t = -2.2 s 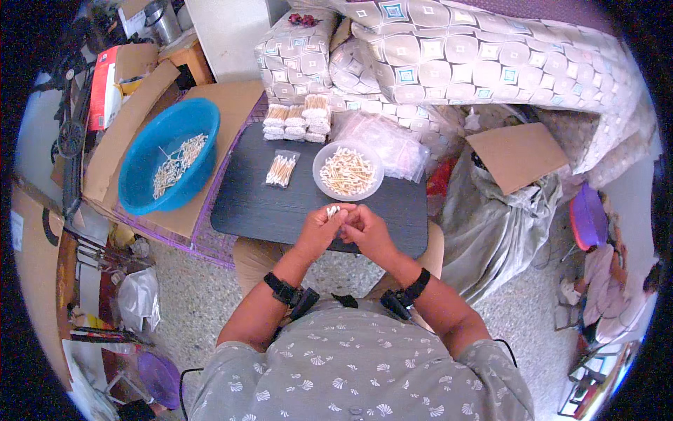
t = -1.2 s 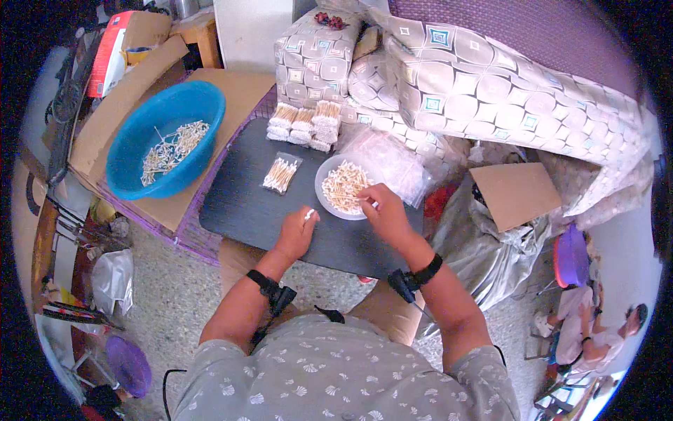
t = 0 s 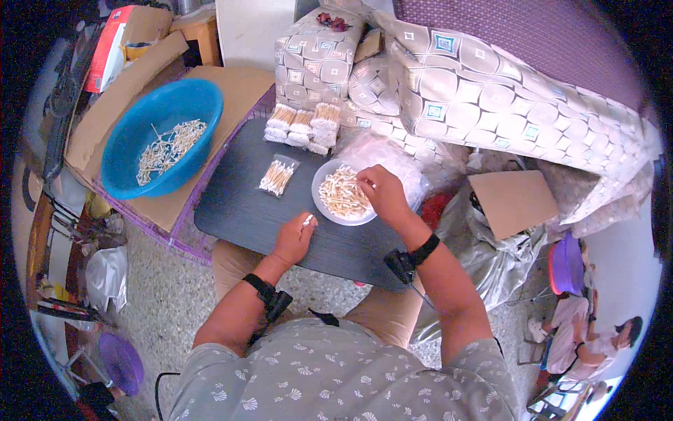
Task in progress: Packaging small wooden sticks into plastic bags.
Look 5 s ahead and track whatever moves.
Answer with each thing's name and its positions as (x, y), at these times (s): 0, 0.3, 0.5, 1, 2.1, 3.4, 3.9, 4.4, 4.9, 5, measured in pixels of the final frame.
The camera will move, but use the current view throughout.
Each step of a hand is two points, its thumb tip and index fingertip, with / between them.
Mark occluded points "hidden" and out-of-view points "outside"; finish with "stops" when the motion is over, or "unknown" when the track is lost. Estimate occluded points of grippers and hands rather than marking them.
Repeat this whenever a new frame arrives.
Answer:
small bunch of wooden cotton swabs: (307, 221) (307, 220) (303, 213) (309, 219) (312, 227) (318, 230) stops
single wooden cotton swab: (369, 183) (368, 181) (357, 213) (335, 230) (333, 234) (331, 239) hidden hidden hidden hidden
left hand: (313, 221)/(312, 223) (314, 219)/(312, 221) (310, 213)/(310, 218) (321, 219)/(327, 224) (326, 231)/(326, 232) (329, 232)/(332, 230) stops
right hand: (361, 185)/(362, 180) (368, 185)/(369, 183) (359, 211)/(360, 214) (336, 241)/(337, 235) (337, 241)/(341, 239) (330, 246)/(333, 240) stops

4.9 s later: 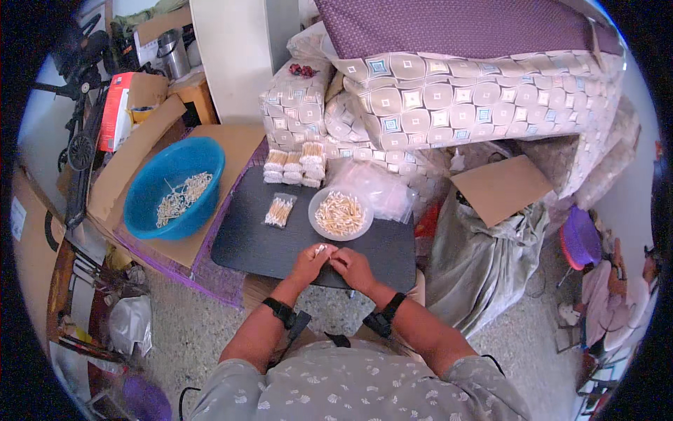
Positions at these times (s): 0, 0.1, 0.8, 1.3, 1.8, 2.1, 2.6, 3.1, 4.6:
small bunch of wooden cotton swabs: (320, 249) (321, 250) (297, 234) (310, 243) (314, 244) (316, 244) (320, 245) (320, 241) (312, 241)
left hand: (329, 251)/(333, 252) (329, 251)/(334, 253) (305, 233)/(314, 237) (316, 241)/(317, 243) (321, 242)/(320, 243) stops
right hand: (331, 263)/(334, 260) (331, 264)/(335, 262) (331, 262)/(333, 261) (331, 242)/(332, 238) (321, 217)/(321, 214) (344, 212)/(345, 211) (355, 209)/(353, 203) (335, 209)/(336, 207) (334, 246)/(333, 245)

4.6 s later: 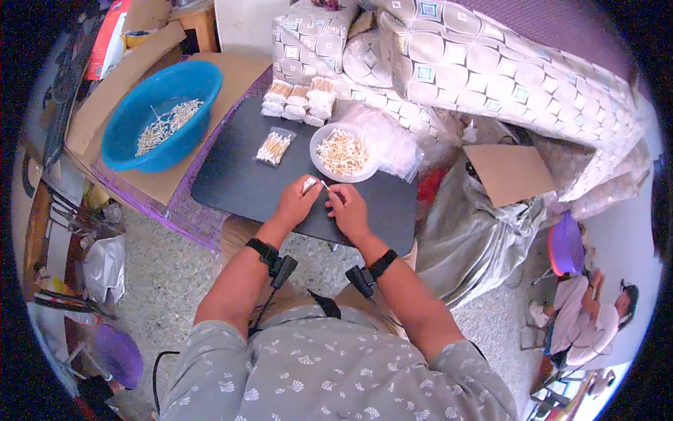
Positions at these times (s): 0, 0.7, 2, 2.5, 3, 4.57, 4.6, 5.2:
small bunch of wooden cotton swabs: (308, 184) (301, 184) (308, 188) (309, 190) (313, 189) (328, 224) stops
left hand: (320, 185)/(317, 185) (318, 187)/(319, 186) (323, 193)/(322, 191) (323, 193)/(325, 191) (323, 191)/(322, 192) (336, 238)/(332, 239) (336, 239)/(331, 239) (329, 227)/(333, 236)
right hand: (332, 193)/(331, 191) (327, 201)/(328, 197) (327, 200)/(328, 200) (322, 205)/(328, 202) (321, 205)/(326, 203) (332, 231)/(333, 213) (331, 232)/(331, 216) (341, 222)/(342, 222)

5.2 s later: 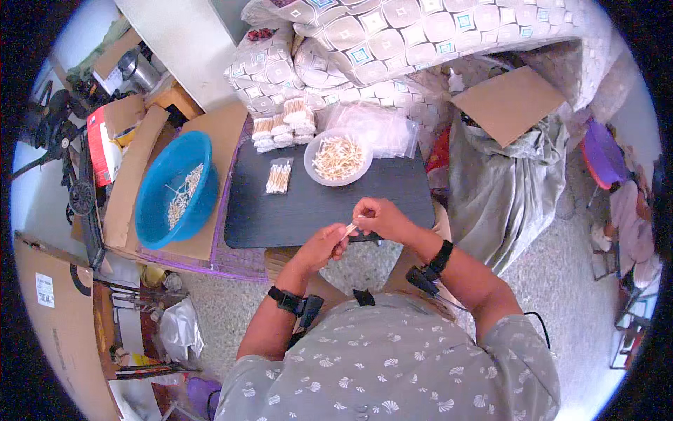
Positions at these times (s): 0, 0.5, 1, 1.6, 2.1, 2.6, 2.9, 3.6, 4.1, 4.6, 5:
small clear plastic bag of cotton swabs: (279, 177) (279, 177) (276, 177) (307, 216) (307, 218) (302, 220) (306, 222) (326, 219) (330, 223) (324, 225) (315, 218)
small bunch of wooden cotton swabs: (350, 228) (353, 223) (354, 215) (356, 216) (357, 217) (355, 216) (356, 215) (335, 202) hidden hidden hidden
left hand: (347, 230)/(355, 236) (341, 224)/(345, 232) (281, 191)/(278, 174) (301, 239)/(303, 214) (300, 200)/(304, 191) (303, 197)/(304, 196) (304, 203)/(303, 201) (317, 211)/(319, 205) (321, 213)/(322, 207) (315, 218)/(313, 212) (299, 214)/(297, 211)
right hand: (356, 221)/(358, 220) (358, 219)/(356, 218) (367, 211)/(366, 212) (367, 212)/(365, 212) (367, 213)/(366, 213) (365, 213)/(364, 213) (365, 209)/(363, 210) (339, 197)/(337, 195) (337, 207)/(333, 201) (329, 214)/(326, 204) (345, 203)/(339, 195)

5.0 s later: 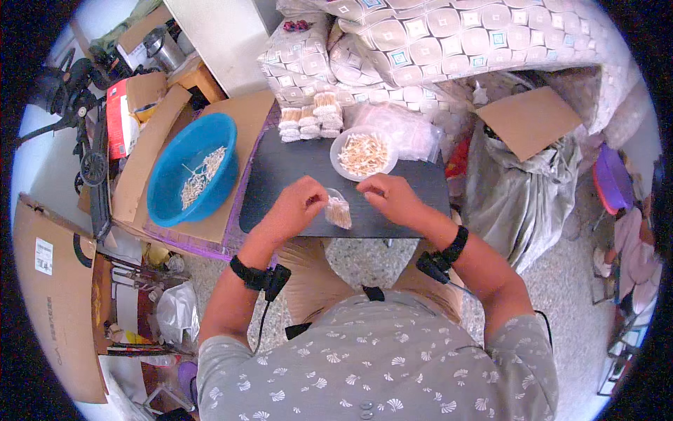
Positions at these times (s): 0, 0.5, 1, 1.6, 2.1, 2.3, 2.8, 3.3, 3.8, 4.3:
small clear plastic bag of cotton swabs: (338, 210) (310, 193) (319, 185) (315, 179) stops
left hand: (322, 205)/(320, 202) (303, 178)/(304, 175) (314, 206)/(310, 198) (313, 198)/(310, 192) (333, 203)/(333, 198) stops
right hand: (367, 198)/(362, 190) (392, 198)/(390, 192) (394, 200)/(393, 193) (396, 198)/(394, 193) (395, 201)/(392, 196) (395, 200)/(393, 195) (396, 200)/(392, 195) (396, 197)/(393, 192) (396, 197)/(394, 192) (404, 181)/(402, 176)

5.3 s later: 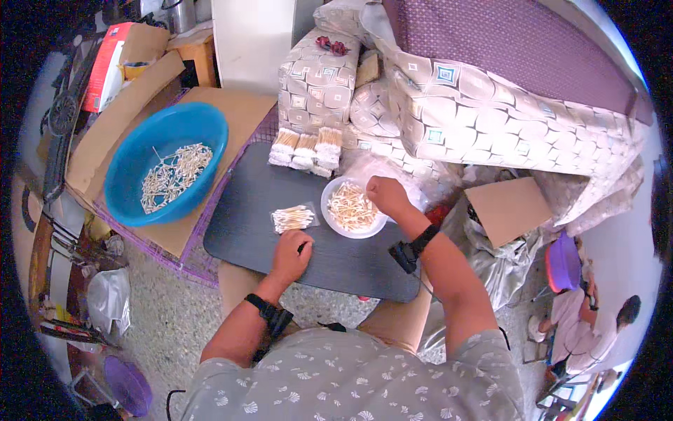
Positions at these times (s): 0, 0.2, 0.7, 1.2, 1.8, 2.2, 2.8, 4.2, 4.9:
single wooden cotton swab: hidden (386, 190) (374, 232) (354, 245) (356, 253) (362, 255) (365, 257) (327, 249) (307, 247)
left hand: (310, 245)/(309, 242) (309, 244)/(308, 241) (331, 234)/(334, 226) (336, 244)/(341, 239) (341, 254)/(341, 250) (344, 259)/(344, 256) (341, 255)/(342, 256) (328, 240)/(335, 244) (308, 248)/(306, 244)
right hand: (369, 192)/(372, 189) (380, 190)/(382, 187) (379, 233)/(380, 233) (369, 249)/(372, 248) (363, 257)/(363, 254) (367, 258)/(366, 253) (367, 257)/(361, 256) (357, 262)/(356, 260) (380, 211)/(382, 200)

